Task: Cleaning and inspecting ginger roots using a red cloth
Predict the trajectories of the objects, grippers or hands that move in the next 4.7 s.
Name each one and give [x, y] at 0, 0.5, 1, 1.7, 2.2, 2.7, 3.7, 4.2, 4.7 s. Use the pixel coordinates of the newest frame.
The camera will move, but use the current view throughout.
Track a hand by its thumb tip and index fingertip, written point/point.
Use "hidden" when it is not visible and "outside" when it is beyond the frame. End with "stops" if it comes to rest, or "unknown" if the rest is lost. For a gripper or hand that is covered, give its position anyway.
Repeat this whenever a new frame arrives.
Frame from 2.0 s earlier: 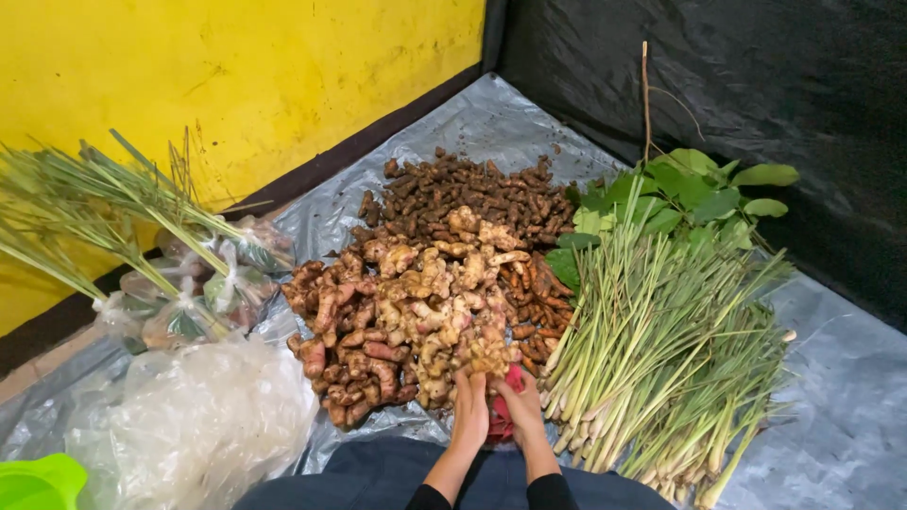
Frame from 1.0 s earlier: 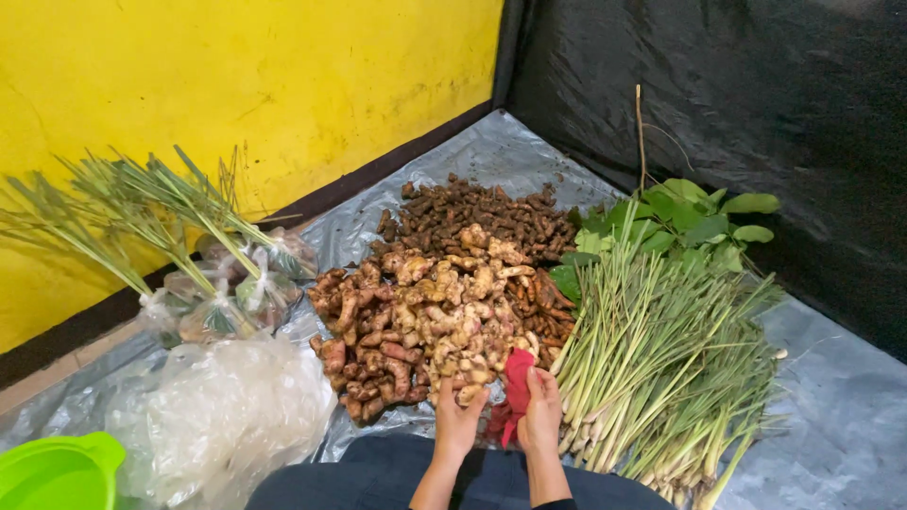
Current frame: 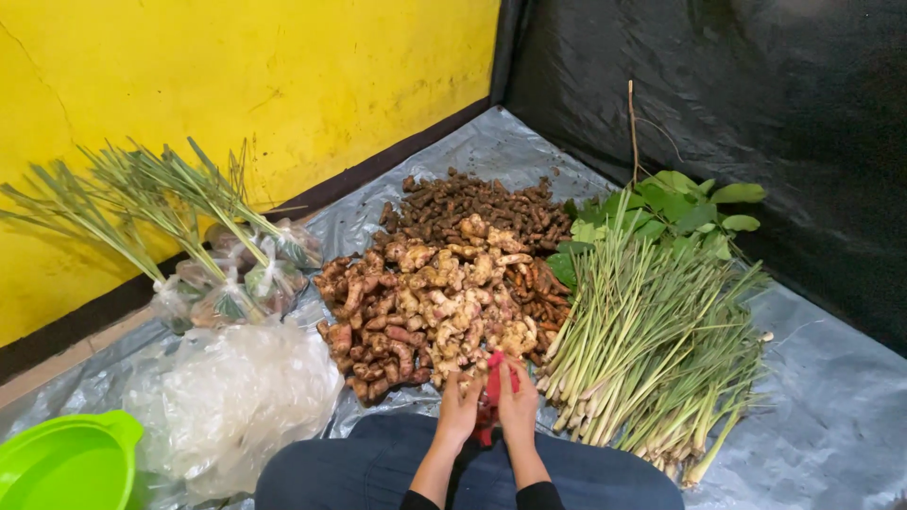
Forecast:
red cloth: [495, 385] [498, 375] [487, 372] [502, 376] [501, 366] [494, 372] [507, 369] [511, 380] [503, 376]
left hand: [480, 378]/[473, 382] [479, 374]/[474, 381] [469, 363]/[468, 366] [470, 358]/[474, 360] [483, 365]/[490, 368] [480, 365]/[481, 364] [491, 374]/[487, 366] [477, 367]/[472, 366] [484, 375]/[477, 366]
right hand: [504, 365]/[501, 360] [505, 352]/[500, 364] [481, 366]/[490, 343] [519, 355]/[511, 351] [502, 351]/[503, 350] [495, 359]/[500, 345] [504, 356]/[504, 352] [531, 350]/[512, 361] [514, 356]/[508, 362]

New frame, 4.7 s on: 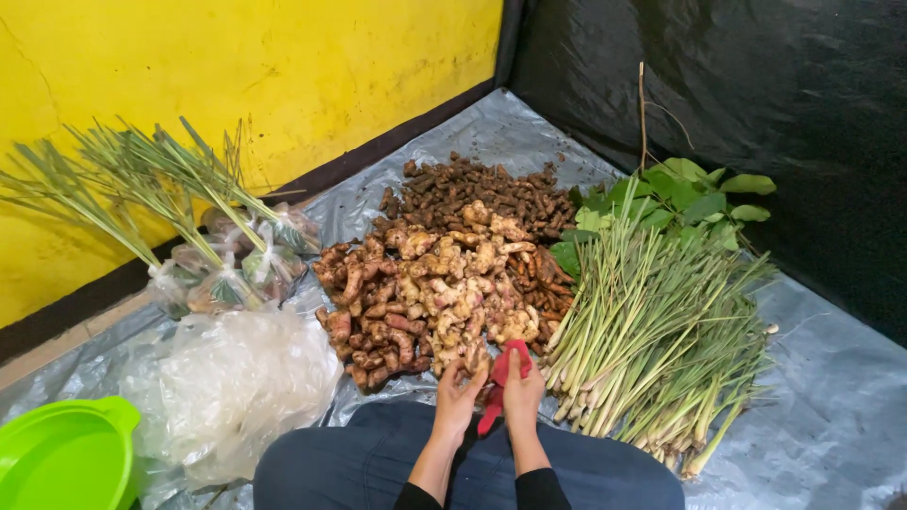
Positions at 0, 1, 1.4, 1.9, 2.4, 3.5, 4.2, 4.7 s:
red cloth: [505, 371] [507, 376] [509, 391] [510, 398] [502, 371] [497, 375] [523, 312] [497, 334]
pale ginger root: hidden hidden hidden hidden hidden [499, 244] [492, 300] [480, 336]
left hand: [485, 370]/[478, 361] [484, 381]/[468, 348] [479, 381]/[469, 353] [461, 370]/[458, 363] [449, 358]/[467, 363] [504, 274]/[504, 245] [487, 292]/[486, 292] [484, 344]/[487, 341]
right hand: [515, 351]/[509, 357] [509, 356]/[504, 356] [511, 361]/[507, 382] [529, 358]/[528, 359] [511, 344]/[511, 345] [492, 370]/[503, 356] [529, 306]/[531, 294] [504, 322]/[507, 312]

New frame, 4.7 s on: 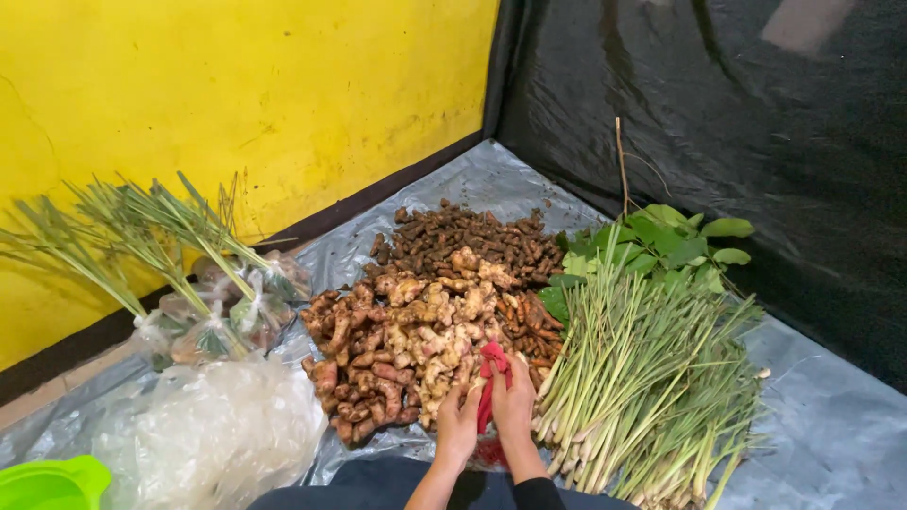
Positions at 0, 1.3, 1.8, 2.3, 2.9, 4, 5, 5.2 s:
red cloth: [490, 377] [484, 440] [497, 430] [501, 434] [501, 416] [491, 451] [499, 461] [503, 445]
pale ginger root: [473, 380] [474, 419] [473, 424] [484, 432] [482, 436] [479, 416] [485, 439] [481, 434]
left hand: [477, 388]/[480, 384] [460, 412]/[473, 406] [458, 409]/[473, 392] [473, 422]/[482, 400] [493, 440]/[502, 433] [478, 431]/[479, 420] [478, 452]/[479, 439] [474, 449]/[472, 436]
right hand: [497, 364]/[499, 354] [486, 428]/[488, 412] [508, 409]/[512, 391] [518, 403]/[505, 417] [504, 413]/[500, 390] [501, 418]/[493, 418] [512, 423]/[504, 427] [520, 419]/[500, 427]

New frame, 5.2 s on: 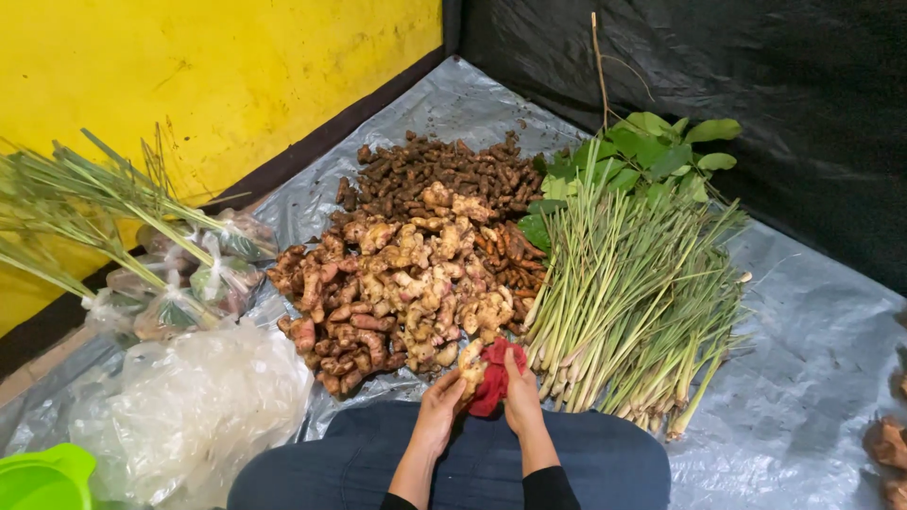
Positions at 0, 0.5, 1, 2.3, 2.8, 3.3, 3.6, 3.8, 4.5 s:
red cloth: [493, 375] [500, 388] [499, 394] [536, 350] [534, 351] [536, 352] [533, 351] [532, 353] [552, 320]
pale ginger root: [471, 367] [484, 369] [465, 300] hidden hidden hidden hidden hidden hidden
knobby pale ginger root: hidden hidden hidden hidden hidden hidden hidden [537, 304] [502, 312]
left hand: [465, 382]/[463, 369] [479, 381]/[477, 372] [471, 310]/[469, 306] [527, 302]/[528, 303] [532, 309]/[531, 302] [536, 306]/[538, 306] [542, 305]/[541, 306] [528, 297]/[534, 297] [494, 300]/[485, 299]
right hand: [507, 349]/[488, 358] [508, 356]/[504, 364] [511, 370]/[507, 372] [527, 340]/[527, 329] [526, 340]/[526, 328] [536, 339]/[546, 324] [538, 339]/[548, 325] [541, 339]/[549, 327] [560, 325]/[557, 310]

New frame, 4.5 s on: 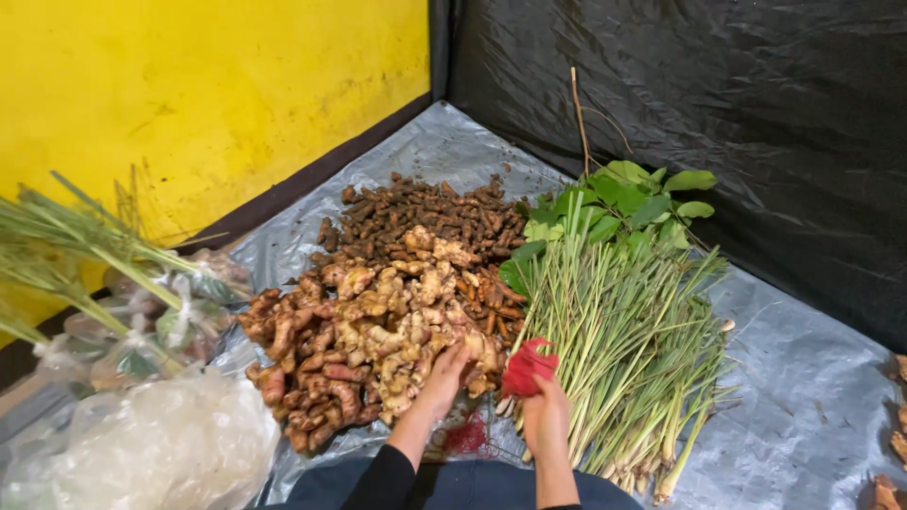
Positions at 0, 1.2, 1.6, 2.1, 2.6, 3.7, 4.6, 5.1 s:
red cloth: [527, 368] [457, 458] [454, 478] [461, 464] [463, 440] [467, 425] [475, 433] [460, 426]
knobby pale ginger root: [478, 357] [428, 492] [422, 480] [430, 462] [437, 449] [432, 440] [442, 450] [437, 444]
left hand: [469, 345]/[461, 343] [436, 493]/[440, 470] [422, 478]/[426, 462] [432, 461]/[435, 441] [438, 448]/[441, 431] [433, 441]/[420, 413] [447, 461]/[443, 433] [436, 442]/[407, 413]
right hand: [536, 374]/[533, 357] [466, 439]/[455, 421] [452, 496]/[464, 449] [453, 481]/[474, 428] [468, 421]/[466, 413] [487, 422]/[491, 404] [492, 411]/[486, 402] [461, 428]/[462, 420]

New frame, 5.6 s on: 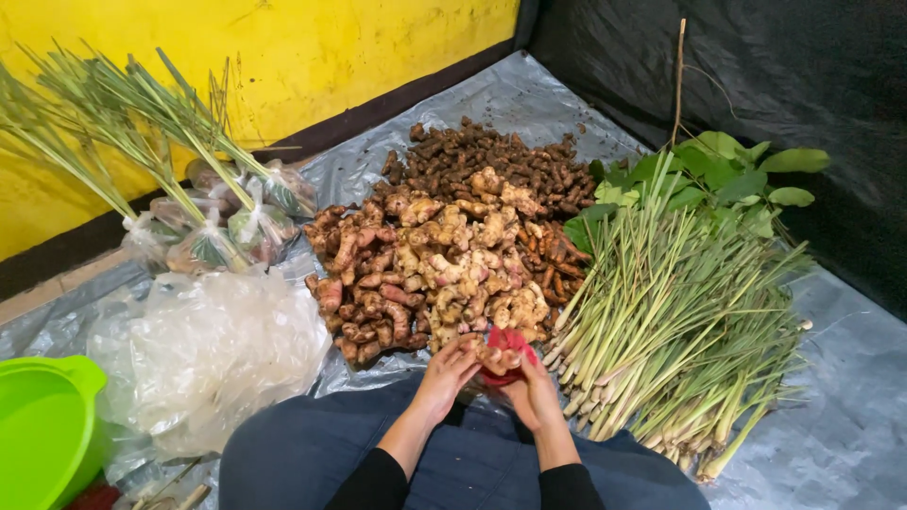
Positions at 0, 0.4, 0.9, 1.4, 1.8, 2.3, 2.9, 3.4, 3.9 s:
red cloth: [506, 351] [494, 361] [514, 356] [488, 363] [510, 351] [498, 360] [538, 356] [559, 351] [564, 345]
knobby pale ginger root: [495, 358] [481, 376] [477, 371] [475, 377] [494, 376] [475, 367] [496, 315] hidden hidden
left hand: [476, 352]/[478, 336] [500, 373]/[465, 337] [493, 385]/[475, 347] [493, 392]/[481, 345] [498, 402]/[494, 344] [494, 374]/[471, 335] [514, 328]/[484, 289] [513, 266]/[513, 251] [548, 278]/[559, 281]
right hand: [519, 352]/[509, 334] [495, 364]/[497, 356] [529, 349]/[526, 340] [485, 368]/[488, 357] [506, 354]/[508, 346] [493, 363]/[497, 348] [552, 349]/[556, 341] [575, 347]/[576, 341] [581, 342]/[580, 337]

